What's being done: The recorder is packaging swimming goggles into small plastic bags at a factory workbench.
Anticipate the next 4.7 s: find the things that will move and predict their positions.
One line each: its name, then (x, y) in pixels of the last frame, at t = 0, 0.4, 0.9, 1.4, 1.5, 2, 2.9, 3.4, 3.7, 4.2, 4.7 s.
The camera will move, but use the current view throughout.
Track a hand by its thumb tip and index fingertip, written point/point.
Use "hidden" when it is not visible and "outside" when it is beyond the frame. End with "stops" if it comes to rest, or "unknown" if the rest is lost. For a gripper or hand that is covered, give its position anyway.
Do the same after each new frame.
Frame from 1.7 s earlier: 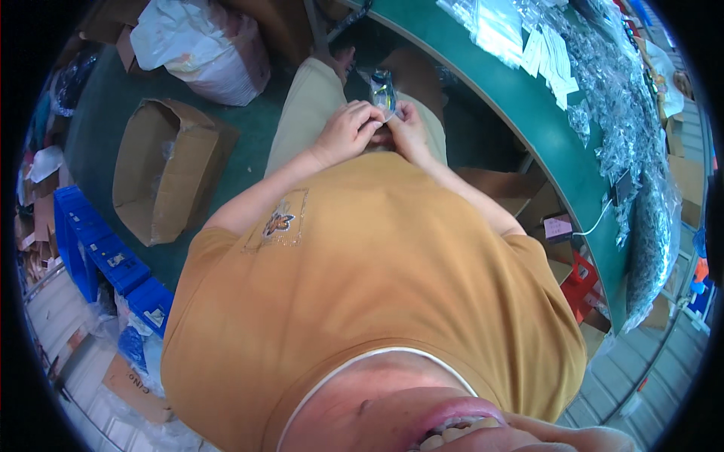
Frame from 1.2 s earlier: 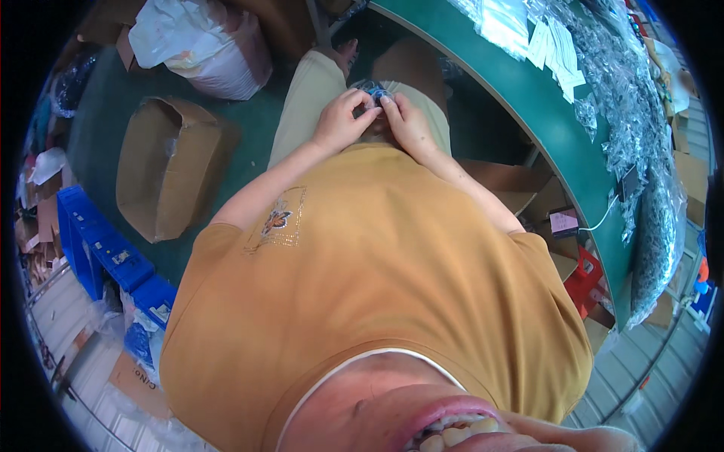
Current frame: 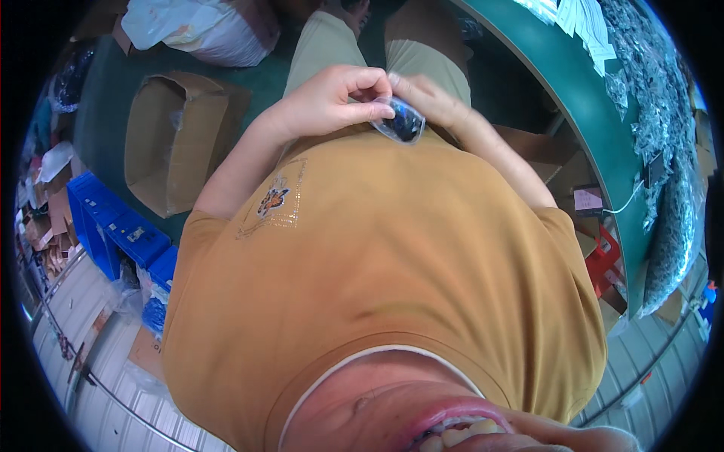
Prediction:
swimming goggles in clear zip bag: (398, 119) (400, 97) (397, 102) (408, 100) (411, 98) (428, 88) (448, 87) (400, 56) (373, 52) (365, 63) (394, 64)
left hand: (384, 116)/(378, 110) (399, 118)/(405, 100) (406, 88)/(406, 82) (399, 107)/(401, 91) (401, 99)/(401, 89) (424, 69)/(424, 63) (427, 95)/(414, 81) (381, 70)/(376, 54) (337, 55)/(338, 47) (323, 55)/(336, 54) (363, 75)/(365, 67)
right hand: (396, 66)/(379, 83) (408, 52)/(380, 83) (403, 59)/(381, 84) (405, 57)/(382, 84) (406, 57)/(382, 83) (464, 79)/(452, 71) (473, 82)/(467, 82) (417, 50)/(409, 54) (393, 44)/(387, 51) (390, 59)/(383, 64) (417, 59)/(411, 63)

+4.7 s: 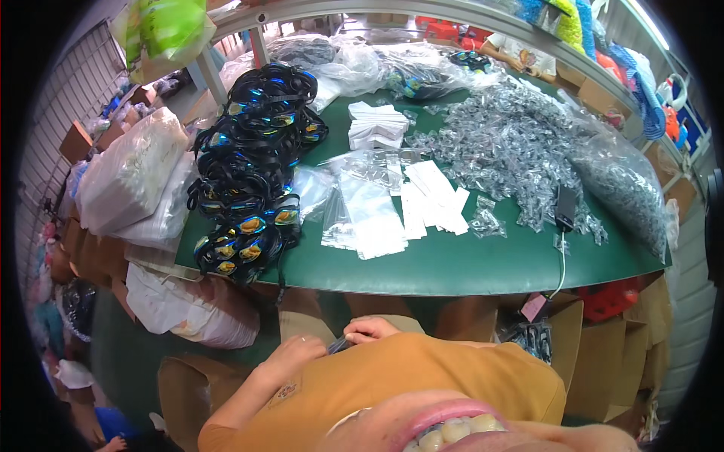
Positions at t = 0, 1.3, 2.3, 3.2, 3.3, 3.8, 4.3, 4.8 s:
swimming goggles in clear zip bag: (339, 345) (379, 332) (386, 325) stops
left hand: (324, 362)/(324, 356) (380, 342)/(378, 324) (389, 332)/(390, 307) (391, 334)/(383, 299) stops
right hand: (350, 333)/(349, 335) (390, 317)/(386, 317) (407, 312)/(405, 308) (404, 315)/(402, 312) (402, 314)/(401, 311) (397, 315)/(395, 314) stops

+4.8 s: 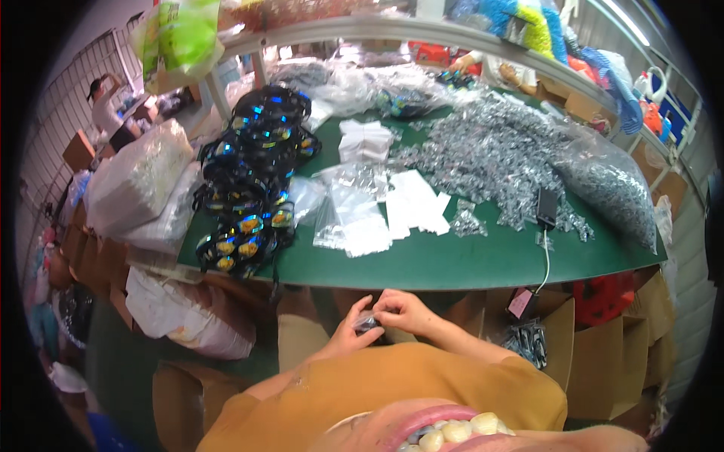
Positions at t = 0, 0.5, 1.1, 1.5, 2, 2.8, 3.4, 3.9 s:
left hand: (381, 332)/(370, 298) (386, 334)/(376, 299) (384, 334)/(374, 299) (384, 332)/(378, 305) (378, 331)/(375, 308) (387, 332)/(384, 309) (356, 326)/(357, 320) (357, 321)/(360, 320)

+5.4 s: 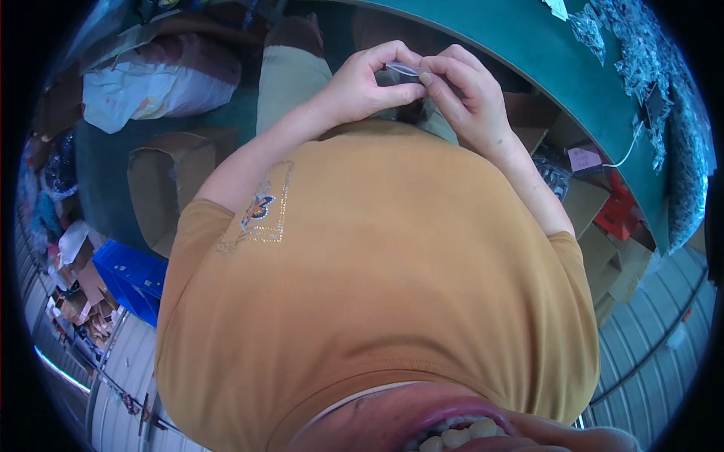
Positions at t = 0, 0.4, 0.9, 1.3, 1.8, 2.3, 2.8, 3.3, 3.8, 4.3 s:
left hand: (418, 93)/(420, 75) (418, 90)/(415, 58) (421, 92)/(420, 61) (422, 93)/(419, 57) (425, 97)/(424, 56) (428, 101)/(429, 57) (428, 95)/(426, 55) (420, 91)/(421, 65) (415, 81)/(411, 55) (416, 89)/(414, 59)
right hand: (425, 79)/(422, 70) (435, 77)/(429, 61) (428, 81)/(425, 71) (425, 79)/(421, 67) (417, 80)/(414, 64) (418, 80)/(419, 73) (417, 76)/(411, 65) (420, 59)/(413, 45) (438, 71)/(438, 55) (437, 75)/(430, 65)

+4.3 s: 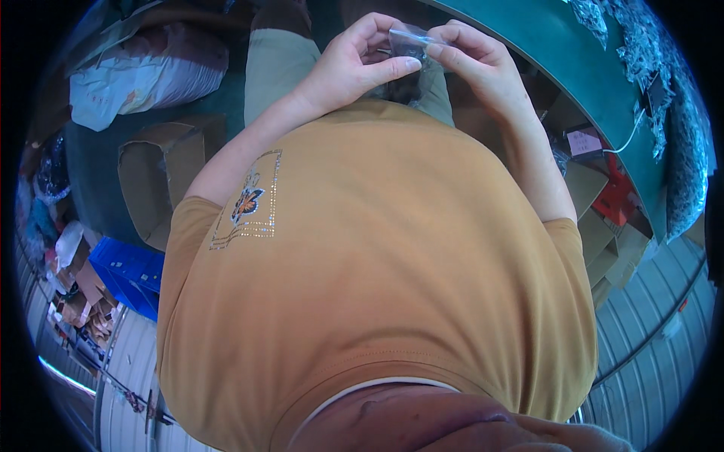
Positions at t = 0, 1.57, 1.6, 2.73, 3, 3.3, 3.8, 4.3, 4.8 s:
swimming goggles in clear zip bag: (406, 62) (402, 66) (403, 61) (561, 169) hidden hidden hidden hidden hidden
left hand: (411, 67)/(408, 36) (418, 72)/(419, 36) (414, 71)/(414, 34) (273, 5)/(263, 7) outside unknown
right hand: (433, 53)/(425, 43) (408, 58)/(411, 38) (409, 56)/(413, 34) (579, 176)/(579, 171) (576, 161)/(582, 146) (540, 31)/(540, 10) unknown

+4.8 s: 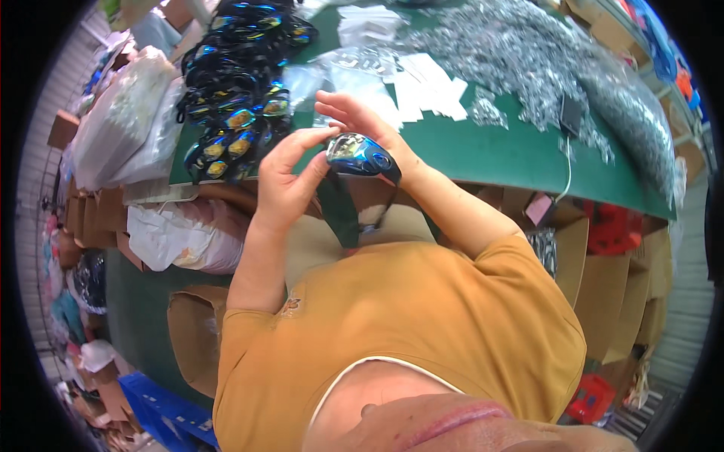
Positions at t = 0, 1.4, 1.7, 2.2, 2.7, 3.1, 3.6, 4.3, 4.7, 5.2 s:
black swimming goggles with mirrored lenses: (361, 157) (304, 170) (322, 157) (312, 160) (271, 170) (349, 200) (366, 195) stops
small clear packet of earplugs: hidden hidden hidden hidden hidden (492, 115) (440, 148) (370, 210) stops
white paper insert strip: hidden hidden hidden hidden (451, 98) (451, 98) (451, 98) (457, 98) (426, 143) (404, 152)
left hand: (329, 158)/(330, 128) (305, 166)/(320, 157) (314, 148)/(326, 136) (314, 154)/(325, 135) (275, 167)/(277, 149) (348, 194)/(357, 180) (368, 190)/(378, 180) (372, 201)/(379, 180) (372, 202)/(380, 184) (364, 195)/(380, 189)
right hand: (343, 151)/(332, 99) (376, 61)/(375, 63) (341, 153)/(348, 153) (353, 141)/(350, 134) (398, 183)/(379, 169) (495, 111)/(504, 108) (461, 133)/(449, 138) (447, 125)/(457, 110) (433, 189)/(432, 172) (426, 173)/(423, 166)

